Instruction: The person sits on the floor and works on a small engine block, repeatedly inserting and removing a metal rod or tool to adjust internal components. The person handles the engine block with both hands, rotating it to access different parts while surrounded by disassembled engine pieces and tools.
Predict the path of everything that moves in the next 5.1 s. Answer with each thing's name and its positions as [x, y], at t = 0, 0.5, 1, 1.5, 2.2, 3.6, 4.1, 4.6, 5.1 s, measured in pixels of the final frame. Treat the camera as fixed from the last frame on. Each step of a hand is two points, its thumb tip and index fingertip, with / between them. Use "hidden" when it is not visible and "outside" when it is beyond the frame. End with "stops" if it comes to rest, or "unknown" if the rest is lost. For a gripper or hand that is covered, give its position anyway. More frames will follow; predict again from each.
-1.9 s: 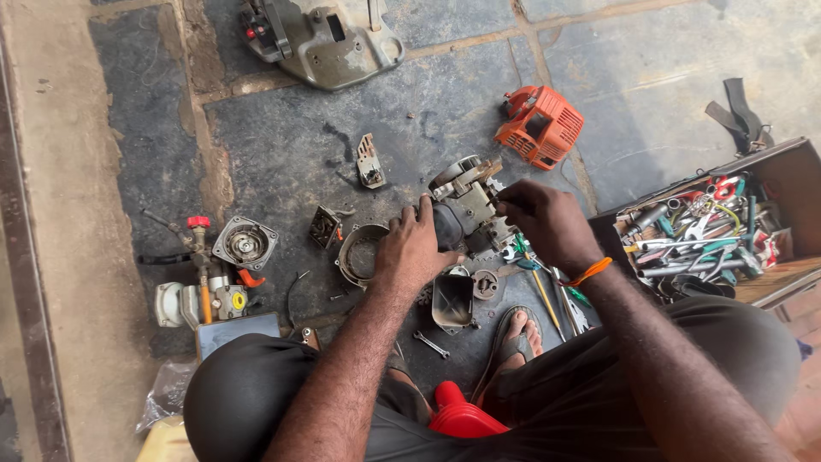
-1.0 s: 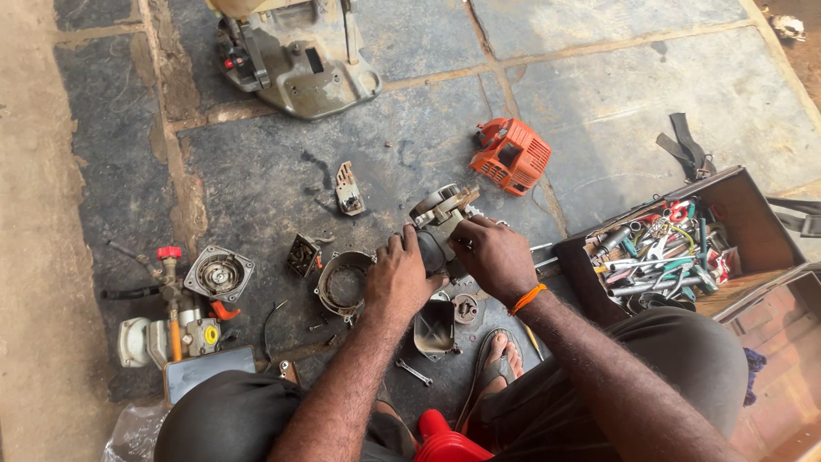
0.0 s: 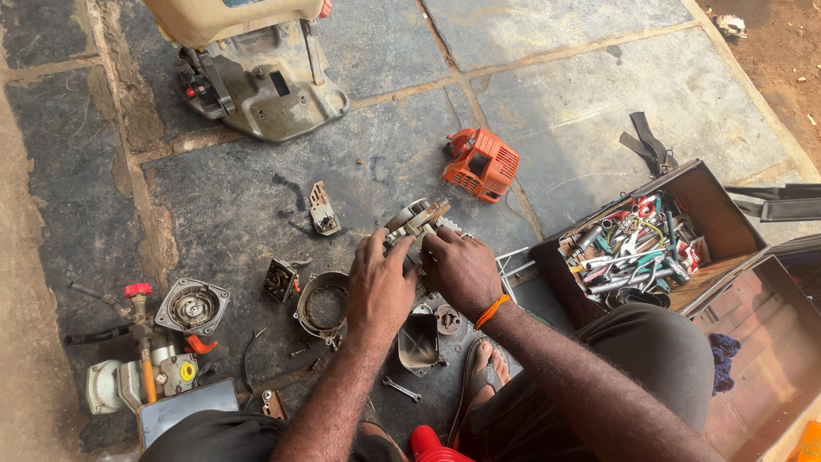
left hand: [415, 275]/[406, 236] [414, 270]/[410, 250] [414, 271]/[411, 249] [414, 256]/[412, 247] [415, 254]/[412, 242] [422, 256]/[412, 248] [424, 256]/[419, 248] [426, 259]/[421, 251] [424, 259]/[411, 258]
right hand: [425, 265]/[432, 254] [421, 262]/[428, 254] [421, 263]/[427, 254] [426, 255]/[427, 247] [431, 252]/[433, 243] [425, 263]/[435, 256] [425, 264]/[433, 255] [427, 280]/[440, 258] [434, 293]/[443, 275]

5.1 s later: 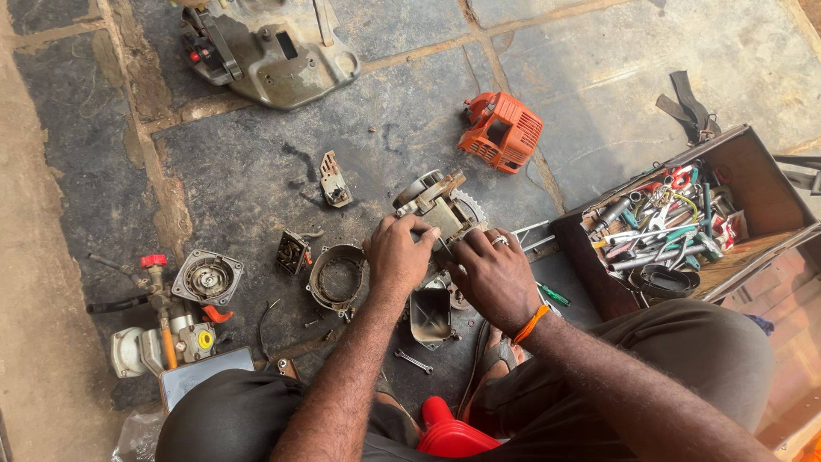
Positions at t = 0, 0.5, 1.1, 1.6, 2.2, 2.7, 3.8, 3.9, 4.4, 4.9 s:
thin metal hex key: [444, 245] [444, 247] [449, 249] [454, 247] [460, 241] [460, 237] [454, 204] [451, 211] hidden hidden
left hand: [436, 234]/[423, 232] [436, 231]/[423, 233] [438, 232]/[417, 211] [435, 259]/[423, 215] [441, 260]/[430, 218] [442, 260]/[430, 219] [439, 257]/[426, 214] [443, 261]/[419, 208] [446, 249]/[399, 196] [446, 253]/[395, 194]
right hand: [446, 270]/[456, 252] [441, 270]/[457, 261] [454, 272]/[464, 227] [462, 269]/[463, 232] [477, 262]/[460, 222] [475, 259]/[439, 167] [468, 182]/[485, 176] [455, 208]/[483, 201] [438, 215]/[460, 198] [419, 221]/[420, 195]

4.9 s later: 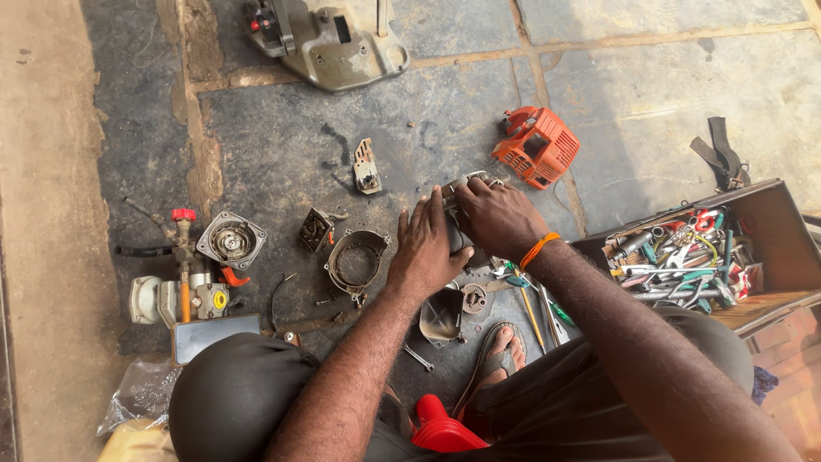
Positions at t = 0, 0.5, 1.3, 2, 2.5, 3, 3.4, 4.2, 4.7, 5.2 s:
thin metal hex key: hidden hidden hidden hidden [496, 187] [506, 201] [501, 207] [483, 225] [483, 229] [493, 228]
left hand: [471, 253]/[432, 187] [468, 255]/[431, 206] [469, 255]/[430, 208] [474, 254]/[433, 213] [524, 274]/[487, 216] [653, 415]/[659, 365] [693, 426]/[688, 365] [469, 231]/[467, 213] [471, 233]/[465, 216] [472, 239]/[434, 187]
right hand: [452, 216]/[457, 193] [460, 223]/[463, 207] [453, 208]/[466, 207] [449, 215]/[457, 214] [512, 179]/[509, 178] [508, 206]/[512, 203] [507, 214]/[514, 210] [486, 232]/[493, 226] [485, 231]/[485, 222] [501, 237]/[498, 218]

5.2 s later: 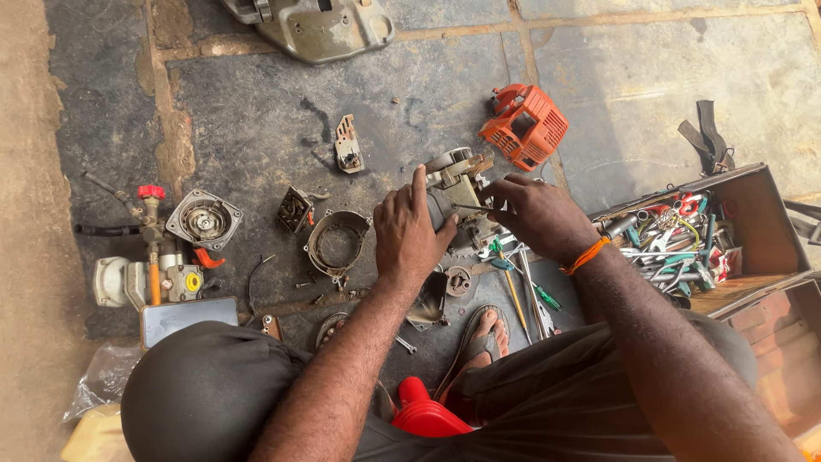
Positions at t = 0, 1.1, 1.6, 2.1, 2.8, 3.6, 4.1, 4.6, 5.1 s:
thin metal hex key: [477, 208] [486, 187] [487, 184] hidden hidden [437, 170] stops
left hand: [456, 220]/[416, 165] [445, 222]/[439, 173] [473, 205]/[427, 173] [457, 187]/[429, 178] [440, 179]/[422, 176] [454, 200]/[436, 188] [462, 214]/[424, 181] [457, 219]/[410, 185] [457, 222]/[413, 189]
right hand: [485, 217]/[483, 198] [487, 200]/[485, 146] [494, 197]/[488, 149] [454, 175]/[486, 162] [435, 172]/[483, 182] [440, 183]/[449, 185] [438, 181]/[451, 179] stops

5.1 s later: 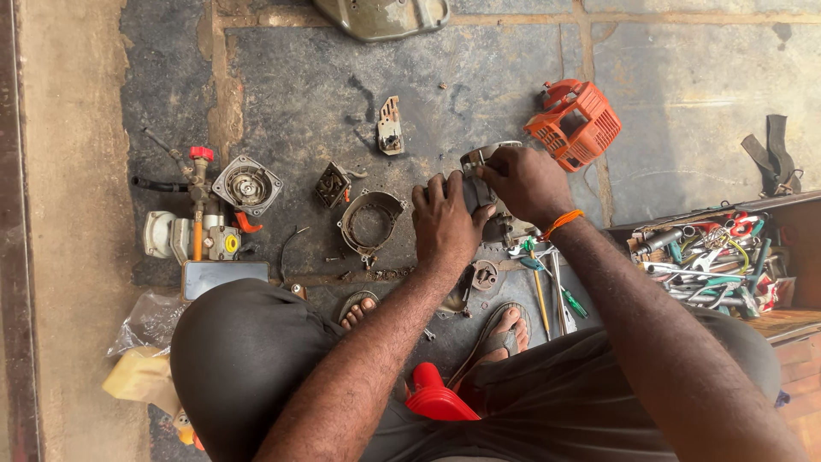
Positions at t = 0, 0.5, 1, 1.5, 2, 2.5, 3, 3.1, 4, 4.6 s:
thin metal hex key: [482, 158] [481, 157] [481, 156] [483, 154] [486, 148] [500, 177] [506, 193] [505, 193] [532, 194] [510, 197]
left hand: [493, 215]/[453, 177] [495, 211]/[455, 172] [496, 212]/[454, 175] [493, 211]/[452, 173] [492, 211]/[451, 173] [498, 190]/[487, 167] [495, 199]/[490, 186] [496, 199]/[489, 188] [490, 199]/[490, 190] [487, 196]/[493, 184]
right hand: [477, 172]/[487, 170] [480, 170]/[492, 170] [480, 169]/[494, 172] [478, 170]/[490, 175] [485, 158]/[494, 167] [526, 164]/[527, 164] [519, 198]/[527, 200] [518, 198]/[525, 201] [517, 201]/[527, 195] [518, 206]/[521, 194]

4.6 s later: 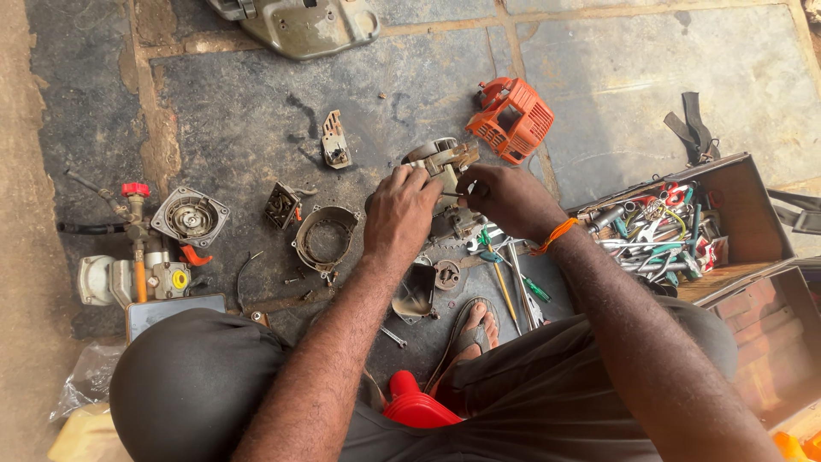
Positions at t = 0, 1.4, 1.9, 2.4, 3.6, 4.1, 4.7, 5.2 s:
thin metal hex key: [454, 194] hidden hidden hidden [413, 167] stops
left hand: [432, 196]/[437, 184] [451, 192]/[406, 158] [447, 185]/[407, 159] [451, 197]/[394, 151] [437, 236]/[394, 162] stops
right hand: [462, 202]/[465, 190] [474, 178]/[467, 143] [459, 160]/[472, 148] [412, 159]/[471, 119] [422, 177]/[434, 178] [422, 178]/[432, 173] [432, 171]/[443, 171] [420, 179]/[430, 175]

